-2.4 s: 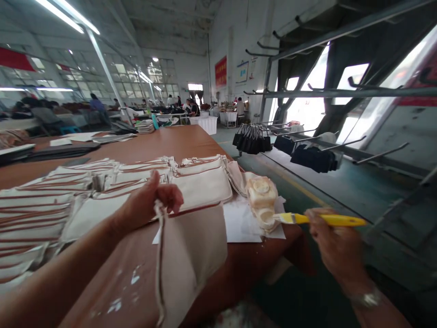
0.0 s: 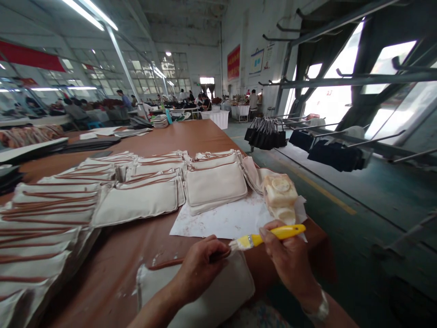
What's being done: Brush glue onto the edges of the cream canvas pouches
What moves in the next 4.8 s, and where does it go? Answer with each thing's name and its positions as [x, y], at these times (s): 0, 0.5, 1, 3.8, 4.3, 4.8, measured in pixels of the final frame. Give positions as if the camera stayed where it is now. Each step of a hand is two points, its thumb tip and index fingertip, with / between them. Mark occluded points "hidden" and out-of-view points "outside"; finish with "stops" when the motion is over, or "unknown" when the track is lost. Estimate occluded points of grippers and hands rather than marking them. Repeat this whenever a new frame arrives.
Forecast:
yellow glue brush: [268, 236] [276, 238] [288, 264] hidden [297, 208] [307, 221]
cream canvas pouch: [198, 290] [200, 296] [178, 294] [215, 190] stops
cream canvas pouch: hidden hidden hidden [213, 252] [203, 262] [208, 266]
left hand: [224, 265]/[227, 264] [226, 266]/[226, 271] [230, 294]/[235, 280] [219, 226]/[216, 230] [223, 246]/[232, 247] [221, 246]/[229, 249]
right hand: [266, 227]/[266, 234] [270, 231]/[270, 239] [276, 256]/[280, 271] unknown

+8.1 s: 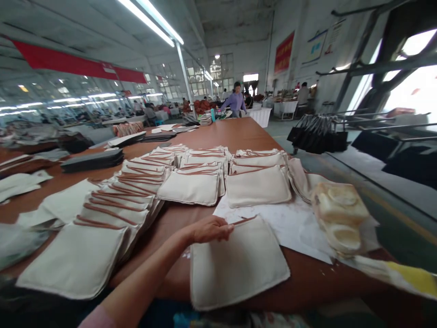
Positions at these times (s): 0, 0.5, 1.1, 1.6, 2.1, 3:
yellow glue brush: hidden [394, 275] [333, 232] [348, 243] [365, 239] [356, 247]
cream canvas pouch: [238, 262] [240, 265] [259, 274] [263, 277] [238, 246] [234, 242]
left hand: [238, 227]/[231, 242] [256, 230]/[252, 225] [281, 248]/[278, 246] [285, 252]/[282, 251] [291, 272]/[288, 273] [276, 260]/[277, 258]

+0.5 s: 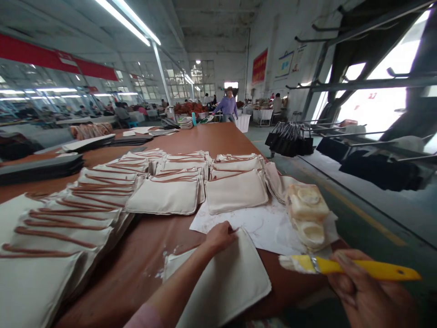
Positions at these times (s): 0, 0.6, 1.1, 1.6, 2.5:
yellow glue brush: [348, 268] [301, 234] [313, 244] [325, 239] [319, 246]
cream canvas pouch: [220, 278] [237, 287] [240, 290] [213, 261] [209, 257]
left hand: [236, 237]/[232, 233] [257, 256]/[255, 254] [261, 259]/[258, 258] [265, 282]/[263, 283] [252, 270]/[253, 268]
right hand: [338, 252]/[343, 274] [298, 226]/[295, 234] [304, 233]/[300, 242] [321, 229]/[319, 238] [308, 237]/[310, 250]

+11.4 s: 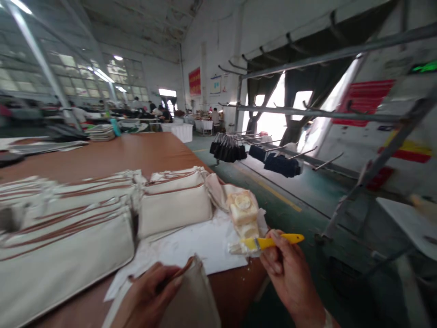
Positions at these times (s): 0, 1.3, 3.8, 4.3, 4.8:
yellow glue brush: [268, 242] [242, 264] [282, 256] [271, 260] [260, 263]
cream canvas pouch: hidden hidden hidden [182, 280] outside
right hand: [272, 236]/[272, 245] [238, 254]/[236, 258] [295, 237]/[287, 257] unknown

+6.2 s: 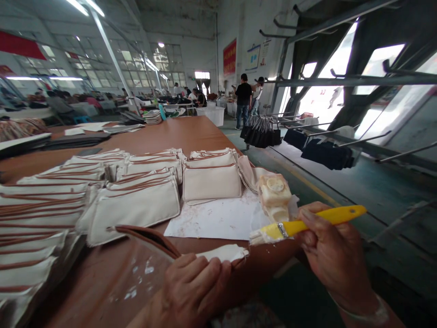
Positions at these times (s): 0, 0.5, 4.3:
yellow glue brush: [307, 224] [315, 246] [296, 210]
cream canvas pouch: [181, 260] [155, 287] hidden
left hand: [221, 280]/[231, 269] [225, 296]/[233, 283] unknown
right hand: [302, 210]/[301, 218] [296, 238]/[298, 253] [288, 210]/[284, 213]

